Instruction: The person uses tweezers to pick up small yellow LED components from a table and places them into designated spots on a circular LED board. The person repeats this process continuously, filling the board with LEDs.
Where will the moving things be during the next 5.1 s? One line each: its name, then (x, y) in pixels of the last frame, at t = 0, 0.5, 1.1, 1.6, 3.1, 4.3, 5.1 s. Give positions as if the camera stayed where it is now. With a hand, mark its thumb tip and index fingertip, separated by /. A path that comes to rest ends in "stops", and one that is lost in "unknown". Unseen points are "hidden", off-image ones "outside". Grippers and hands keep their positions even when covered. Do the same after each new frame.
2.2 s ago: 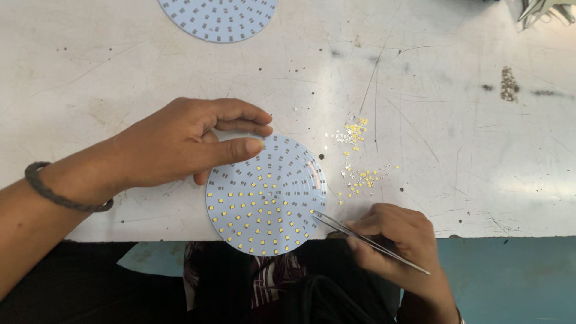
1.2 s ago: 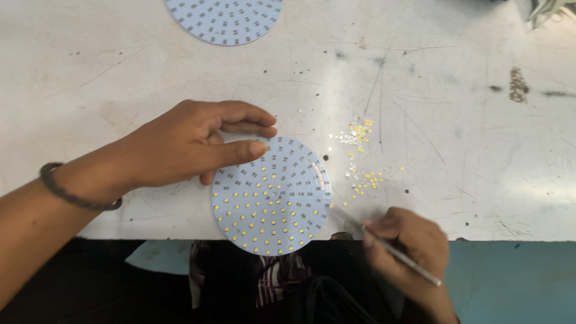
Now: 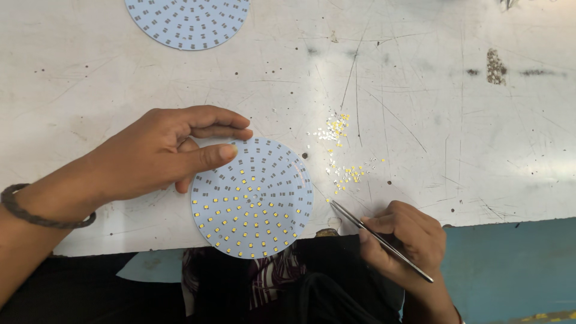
metal tweezers: (382, 241) (380, 241) (341, 265) (379, 247) (354, 267) (392, 235) (363, 236)
small yellow LED: (328, 200) (326, 201) (291, 226) (289, 232) hidden hidden hidden
small yellow LED: hidden hidden hidden hidden hidden (339, 201) (303, 215)
right hand: (360, 227)/(373, 225) (356, 229)/(368, 226) (319, 251)/(331, 247) (360, 236)/(372, 229) (334, 257)/(346, 250) (371, 229)/(380, 219) (339, 237)/(346, 228)

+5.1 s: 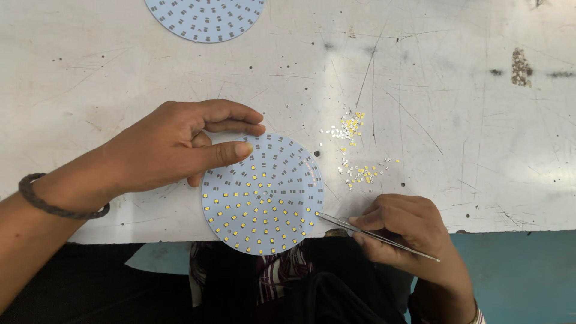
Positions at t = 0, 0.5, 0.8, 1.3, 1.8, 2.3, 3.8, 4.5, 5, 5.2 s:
metal tweezers: (378, 237) (404, 244) (411, 229) (401, 226) (409, 229) (347, 256) (408, 229) (403, 225) (372, 242) (346, 242)
round partly filled LED board: (262, 194) (267, 195) (267, 193) (267, 192) (268, 195) (258, 208) (272, 203) (271, 204) (267, 205) (265, 206)
small yellow LED: hidden hidden (354, 184) (354, 184) (349, 191) (290, 218) hidden hidden hidden hidden
small yellow LED: hidden hidden hidden hidden hidden hidden (355, 180) (355, 180) (315, 207) (290, 209)
left hand: (248, 148)/(256, 123) (256, 153)/(259, 127) (248, 150)/(256, 125) (248, 151)/(258, 127) (262, 153)/(266, 125) (280, 170)/(283, 126) (256, 151)/(250, 125) (247, 151)/(247, 124) (245, 158)/(254, 124) (253, 160)/(259, 121)
right hand: (353, 237)/(361, 228) (384, 237)/(389, 226) (388, 217)/(403, 212) (379, 218)/(390, 209) (383, 222)/(393, 216) (323, 244)/(334, 239) (384, 215)/(394, 209) (381, 214)/(390, 204) (346, 232)/(353, 222) (322, 236)/(330, 224)

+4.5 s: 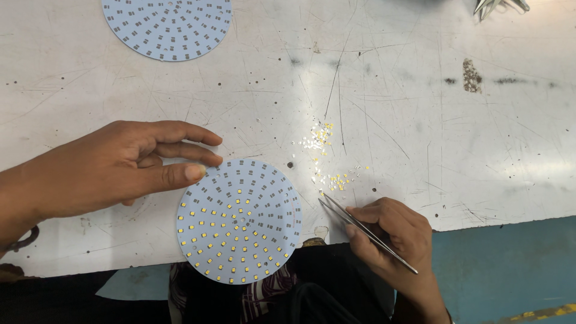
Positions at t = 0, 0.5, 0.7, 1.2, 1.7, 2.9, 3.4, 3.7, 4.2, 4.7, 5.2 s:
metal tweezers: (369, 234) (340, 254) (315, 256) (351, 244) (367, 214) (368, 210) (358, 226) (316, 245) (303, 249) (367, 196) (357, 197)
round partly filled LED board: (238, 221) (231, 225) (228, 226) (233, 219) (238, 218) (238, 218) (235, 220) (227, 226) (227, 228) (230, 220) (230, 219)
small yellow LED: (321, 192) (283, 222) (257, 225) hidden hidden hidden hidden hidden hidden hidden hidden
small yellow LED: hidden hidden hidden hidden hidden hidden (305, 187) (254, 226) (244, 224) hidden hidden
left hand: (207, 170)/(210, 141) (202, 178)/(215, 141) (210, 180)/(220, 138) (209, 175)/(223, 144) (210, 171)/(223, 147) (210, 174)/(223, 150) (210, 177)/(223, 147) (202, 181)/(216, 145) (204, 187)/(215, 146) (208, 176)/(223, 147) (209, 175)/(222, 148)
right hand: (348, 224)/(356, 214) (315, 245)/(321, 235) (291, 251)/(298, 239) (318, 226)/(320, 214) (348, 202)/(353, 193) (349, 195)/(356, 188) (330, 212)/(337, 205) (292, 246)/(296, 233) (278, 250)/(284, 235) (349, 182)/(354, 177) (337, 187)/(344, 180)

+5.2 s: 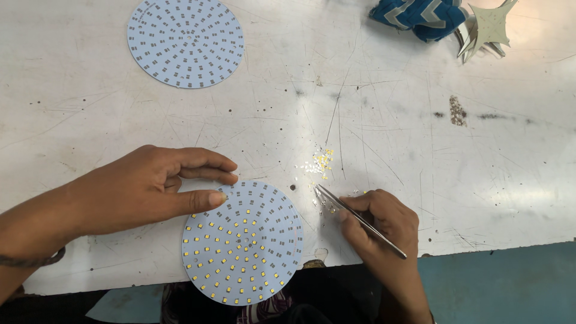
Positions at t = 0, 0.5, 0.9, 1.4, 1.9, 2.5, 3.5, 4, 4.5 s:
metal tweezers: (361, 221) (356, 218) (356, 218) (328, 262) (321, 257) (358, 218) (353, 217) (350, 232) (331, 275)
small yellow LED: (311, 184) (311, 184) (311, 184) (256, 248) (248, 252) hidden hidden hidden hidden
small yellow LED: hidden hidden hidden hidden hidden hidden hidden (299, 199) (276, 249)
left hand: (225, 199)/(233, 173) (227, 199)/(232, 174) (223, 200)/(230, 173) (236, 209)/(241, 166) (237, 209)/(242, 166) (233, 206)/(241, 172) stops
right hand: (342, 211)/(348, 205) (335, 210)/(342, 200) (339, 209)/(343, 199) (306, 261)/(308, 247) (296, 267)/(300, 245) (340, 208)/(346, 203) (333, 209)/(341, 202) (327, 223)/(333, 211) (307, 272)/(315, 260)

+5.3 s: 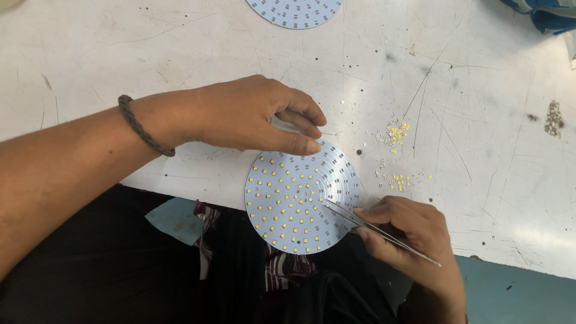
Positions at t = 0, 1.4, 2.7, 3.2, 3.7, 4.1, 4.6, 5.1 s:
metal tweezers: (382, 232) (442, 203) (392, 249) (382, 247) (439, 227) stops
small yellow LED: hidden (392, 153) (333, 216) (328, 215) stops
left hand: (313, 155)/(314, 121) (315, 156)/(316, 129) (307, 157)/(311, 125) (307, 155)/(310, 125) (307, 157)/(303, 130) (310, 158)/(310, 132) stops
right hand: (357, 232)/(366, 217) (430, 191)/(429, 181) (367, 241)/(373, 232) (360, 243)/(368, 234) (421, 211)/(424, 208) (415, 208)/(423, 204) (417, 207)/(426, 201) (421, 206)/(427, 202)

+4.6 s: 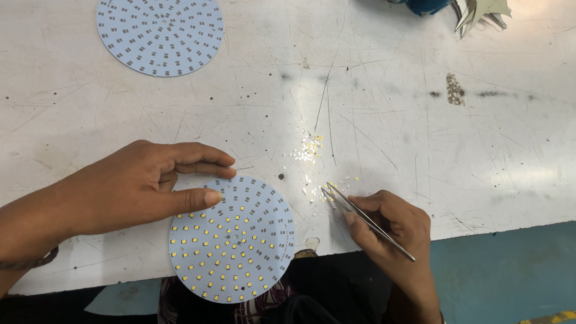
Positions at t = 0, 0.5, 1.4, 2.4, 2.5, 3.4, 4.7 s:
metal tweezers: (370, 222) (373, 223) (331, 272) (373, 248) (378, 245) (362, 243) (313, 295)
small yellow LED: hidden (329, 188) (269, 252) hidden hidden hidden hidden
small yellow LED: hidden hidden hidden hidden hidden (318, 204) (267, 253)
left hand: (224, 199)/(230, 169) (230, 200)/(229, 169) (214, 204)/(222, 162) (220, 203)/(229, 166) (219, 203)/(224, 168) (224, 204)/(226, 166) (215, 200)/(223, 155)
right hand: (351, 212)/(358, 203) (355, 210)/(360, 203) (309, 273)/(314, 258) (352, 234)/(356, 228) (359, 230)/(364, 227) (343, 228)/(354, 227) (293, 278)/(305, 277)

